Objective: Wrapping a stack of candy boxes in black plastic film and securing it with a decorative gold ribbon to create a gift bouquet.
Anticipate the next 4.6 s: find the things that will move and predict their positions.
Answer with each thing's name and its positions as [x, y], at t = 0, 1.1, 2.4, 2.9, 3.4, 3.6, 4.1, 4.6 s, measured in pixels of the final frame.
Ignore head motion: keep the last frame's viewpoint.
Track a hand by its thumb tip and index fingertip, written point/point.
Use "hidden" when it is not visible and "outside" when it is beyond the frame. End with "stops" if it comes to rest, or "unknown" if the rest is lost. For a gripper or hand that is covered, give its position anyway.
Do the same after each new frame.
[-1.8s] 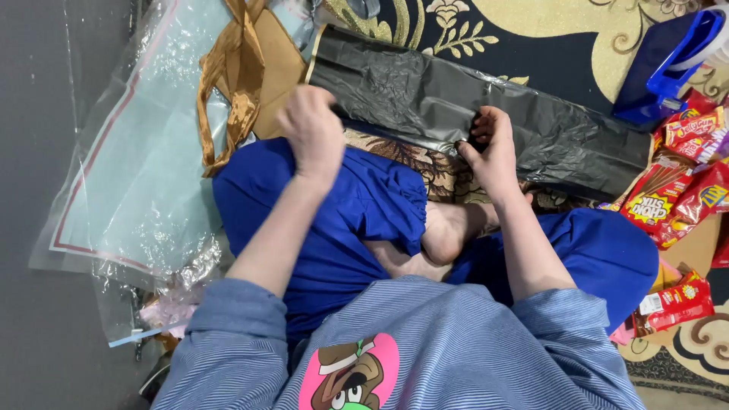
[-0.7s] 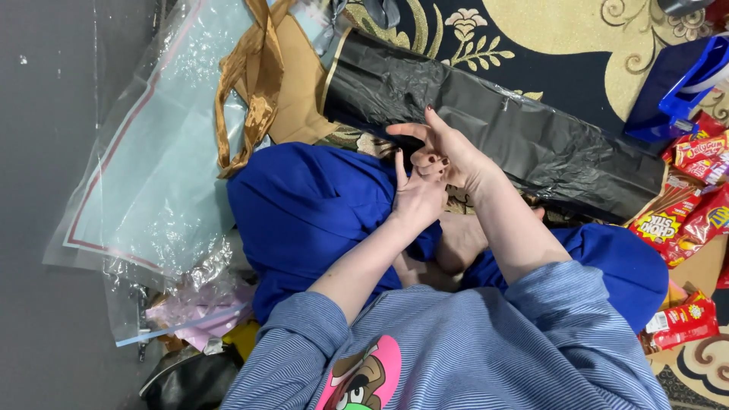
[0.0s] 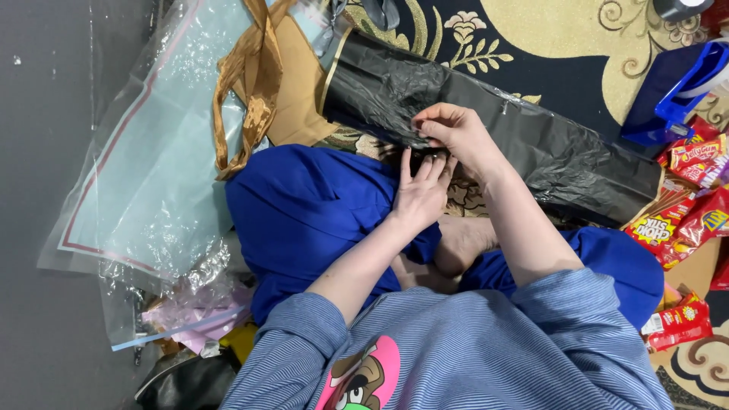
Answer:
black-wrapped candy bouquet: [490, 128] [494, 125] [498, 128] [498, 133] [479, 133] [480, 134] [483, 143] [482, 145]
left hand: [442, 190]/[451, 158] [446, 191]/[460, 162] [448, 197]/[456, 169] [443, 199]/[451, 174] [429, 194]/[452, 161] [437, 185]/[452, 164] [463, 148]/[466, 113] [463, 154]/[463, 115]
right hand: [420, 128]/[418, 119] [421, 105]/[408, 132] [417, 124]/[417, 134] [447, 119]/[453, 113] [457, 202]/[484, 163] [476, 187]/[510, 156] [472, 192]/[513, 158] [472, 187]/[518, 155]

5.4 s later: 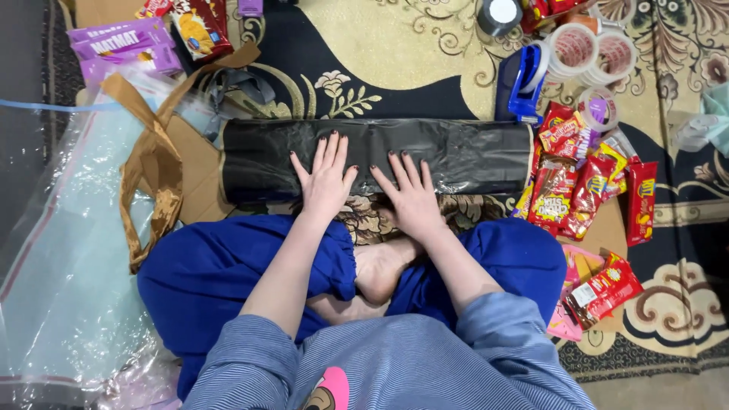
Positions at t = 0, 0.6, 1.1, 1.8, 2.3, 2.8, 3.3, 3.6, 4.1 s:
black-wrapped candy bouquet: [376, 158] [362, 153] [364, 82] [365, 159] [370, 149] [374, 123] [377, 121] [373, 121] [369, 122]
left hand: [355, 169]/[345, 138] [328, 196]/[332, 190] [357, 166]/[352, 124] [341, 150]/[352, 123] [345, 183]/[326, 169] [342, 157]/[328, 149] [335, 181]/[340, 180] [347, 174]/[336, 180] [348, 197]/[328, 184]
right hand: [385, 213]/[374, 168] [388, 199]/[381, 158] [409, 164]/[420, 119] [398, 161]/[394, 155] [391, 173]/[404, 155] [401, 165]/[412, 154] [410, 169]/[409, 173] [402, 185]/[398, 174] [382, 244]/[376, 213]

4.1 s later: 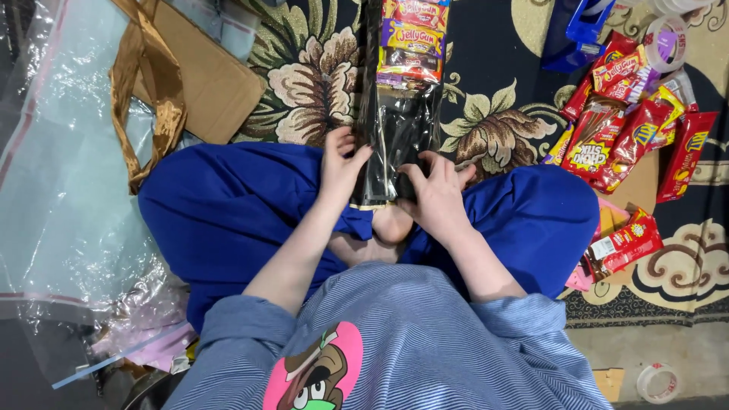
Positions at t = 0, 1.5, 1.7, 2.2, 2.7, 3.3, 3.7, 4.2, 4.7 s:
black-wrapped candy bouquet: [408, 59] [405, 62] [405, 62] [407, 67] [403, 77] stops
gold satin ribbon: [120, 120] [120, 120] [120, 120] [136, 113] [454, 177] [505, 140] [467, 117] [463, 112] [456, 117]
gold satin ribbon: [160, 59] [160, 59] [160, 59] [162, 58] [279, 105] [247, 168] [259, 136] [282, 139] [280, 141]
left hand: [373, 148]/[350, 130] [372, 175]/[374, 164] [336, 123]/[342, 114] [217, 108]/[213, 115] [290, 192]/[304, 180] [221, 153]/[218, 133] [410, 201]/[416, 186] [402, 215]/[408, 199] [399, 222]/[402, 217]
right hand: [404, 204]/[403, 170] [437, 140]/[446, 117] [434, 134]/[444, 120] [414, 156]/[413, 128] [496, 154]/[486, 141] [552, 139]/[549, 136] [473, 161]/[482, 141] [412, 211]/[415, 204] [408, 216]/[409, 218]

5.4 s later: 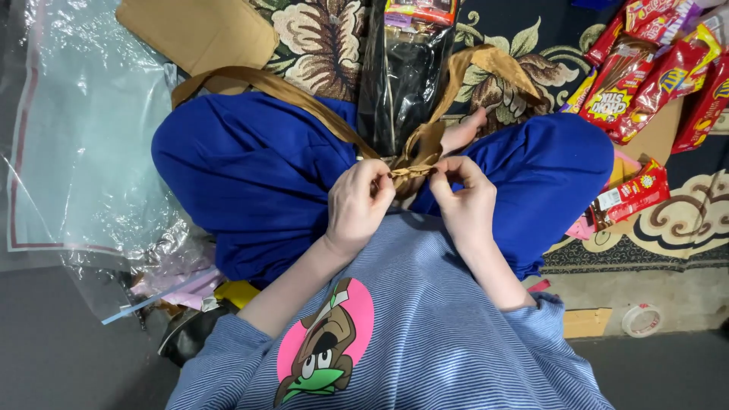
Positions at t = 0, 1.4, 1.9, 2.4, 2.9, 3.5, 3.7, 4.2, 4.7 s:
black-wrapped candy bouquet: [416, 25] [416, 25] [416, 25] [416, 25] [416, 25] [415, 18] [418, 22] [419, 21] [435, 1]
gold satin ribbon: [467, 59] [442, 121] [487, 145] [389, 228] [378, 212] [345, 214] [381, 182] [388, 169] [302, 89]
gold satin ribbon: [268, 84] [222, 151] [160, 129] [113, 113] stops
left hand: [388, 175]/[387, 172] [398, 203]/[432, 146] [253, 123]/[256, 119] [346, 209]/[356, 222] [264, 177]/[253, 172] [370, 227]/[357, 217] [356, 187]/[354, 188] [362, 163]/[366, 161] [382, 83]/[383, 82]
right hand: [439, 173]/[435, 174] [467, 158]/[460, 153] [534, 154]/[531, 142] [432, 226]/[413, 202] [463, 210]/[469, 205] [412, 143]/[473, 122] [412, 126]/[415, 131] [391, 135]/[408, 124] [412, 145]/[419, 142]

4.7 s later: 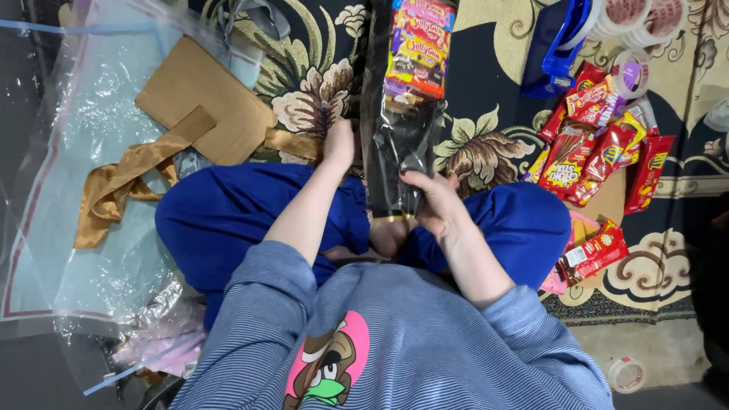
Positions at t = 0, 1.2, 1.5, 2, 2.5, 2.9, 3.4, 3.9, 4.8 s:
black-wrapped candy bouquet: [413, 77] [393, 120] stops
gold satin ribbon: [298, 143] [437, 148] [439, 137] [459, 142] [447, 81] [448, 83] [426, 99] [430, 115] [396, 140]
left hand: [369, 137]/[370, 136] [317, 147]/[314, 127] [296, 158]/[294, 145] [279, 26]/[282, 27] [443, 81]/[437, 77] [470, 105]/[444, 109] [429, 79]/[440, 89] [424, 110]/[431, 111] [298, 129]/[309, 102]
right hand: [399, 190]/[405, 187] [473, 157]/[482, 125] [508, 130]/[510, 130] [570, 121]/[566, 120] [434, 113]/[437, 99] [454, 94]/[462, 90] [439, 132]/[444, 113] [434, 111]/[423, 105] [480, 156]/[485, 139]

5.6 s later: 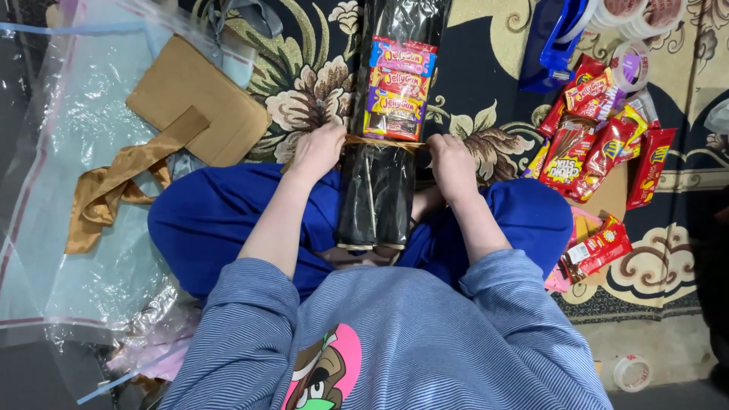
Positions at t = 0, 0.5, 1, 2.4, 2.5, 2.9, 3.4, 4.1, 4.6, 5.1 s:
black-wrapped candy bouquet: [394, 116] [397, 116] [401, 109] [414, 117] [416, 117] [419, 118] [419, 117] [419, 109] [421, 113] [420, 115]
gold satin ribbon: [387, 142] [384, 148] [394, 150] [398, 154] [398, 155] [401, 156] [399, 156] [402, 151] [401, 155] [400, 160]
left hand: [343, 138]/[347, 137] [325, 143]/[324, 146] [354, 156]/[349, 149] [363, 162]/[363, 159] [364, 162]/[364, 161] [359, 161]/[358, 163] [352, 162]/[350, 165] [368, 160]/[371, 157] [359, 159]/[356, 162] [361, 162]/[352, 165]
right hand: [431, 149]/[430, 146] [443, 154]/[441, 153] [437, 149]/[429, 140] [431, 164]/[436, 150] [435, 158]/[436, 155] [447, 156]/[444, 155] [450, 154]/[450, 155] [435, 156]/[438, 154] [445, 154]/[446, 156] [437, 159]/[446, 160]

